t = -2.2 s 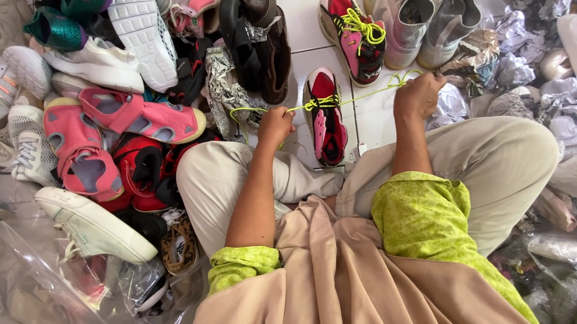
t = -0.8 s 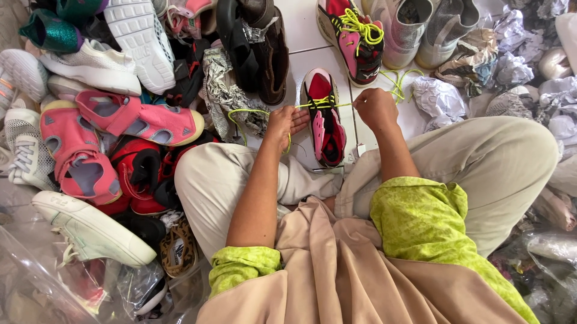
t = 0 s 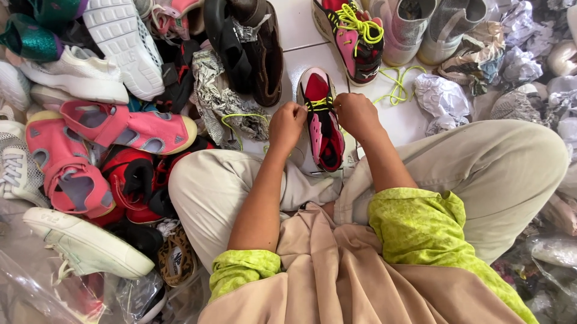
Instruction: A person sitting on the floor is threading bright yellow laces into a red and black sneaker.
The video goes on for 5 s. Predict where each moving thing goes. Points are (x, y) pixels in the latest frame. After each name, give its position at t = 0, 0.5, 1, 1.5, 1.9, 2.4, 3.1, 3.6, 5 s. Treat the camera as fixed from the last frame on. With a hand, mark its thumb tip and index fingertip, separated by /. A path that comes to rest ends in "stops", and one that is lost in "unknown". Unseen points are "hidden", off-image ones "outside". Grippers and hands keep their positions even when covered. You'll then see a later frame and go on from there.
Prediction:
left hand: (303, 104)/(302, 113) (304, 108)/(306, 114) (298, 113)/(296, 116) (291, 111)/(292, 118) (292, 108)/(292, 117) (292, 109)/(290, 121) (290, 112)/(290, 124) (290, 108)/(291, 117) (300, 102)/(302, 113)
right hand: (340, 108)/(335, 107) (344, 107)/(346, 107) (351, 109)/(353, 106) (351, 104)/(352, 106) (352, 100)/(349, 102) (352, 97)/(353, 90) (350, 96)/(353, 92) (346, 94)/(348, 90) (347, 90)/(349, 87)

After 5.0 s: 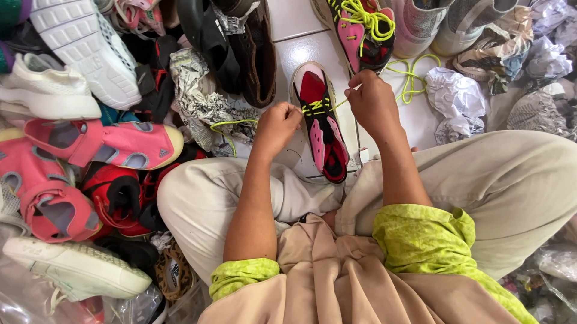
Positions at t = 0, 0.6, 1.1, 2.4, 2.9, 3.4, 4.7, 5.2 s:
bright yellow shoelace: (318, 108) (320, 108) (321, 107) (324, 110) (323, 103) (314, 108) (298, 94) (310, 103)
left hand: (298, 112)/(301, 123) (306, 114)/(313, 115) (307, 115)/(316, 111) (316, 96)/(319, 90) (304, 97)/(302, 101) (309, 103)/(304, 101) (211, 97)/(191, 73) (293, 106)/(291, 100)
right hand: (352, 94)/(353, 89) (350, 92)/(353, 88) (352, 95)/(353, 88) (323, 103)/(326, 102) (378, 51)/(373, 60) (316, 106)/(316, 104) (333, 91)/(330, 88) (326, 100)/(326, 101)

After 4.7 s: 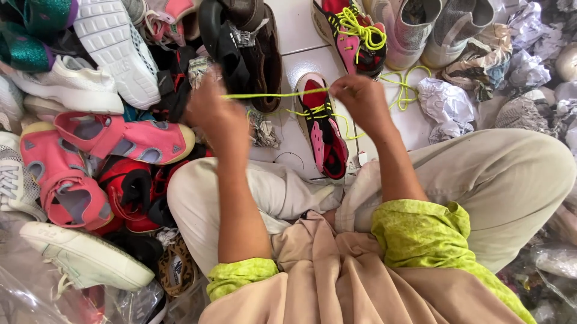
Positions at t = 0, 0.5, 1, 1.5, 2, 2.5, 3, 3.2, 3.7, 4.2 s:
bright yellow shoelace: (302, 94) (313, 104) (326, 112) (325, 111) (328, 111) (327, 109) (339, 106) (344, 109) (338, 114) (338, 107)
left hand: (226, 95)/(210, 71) (298, 106)/(296, 102) (319, 111)/(318, 109) (315, 115)/(316, 110) (322, 116)/(319, 115) stops
right hand: (333, 92)/(331, 90) (327, 101)/(327, 101) (335, 100)/(334, 101) (336, 113)/(336, 116) (338, 112)/(336, 113) (334, 112)/(334, 112) (428, 72)/(436, 71) (489, 69)/(483, 70) (353, 94)/(347, 91) (379, 83)/(379, 80)

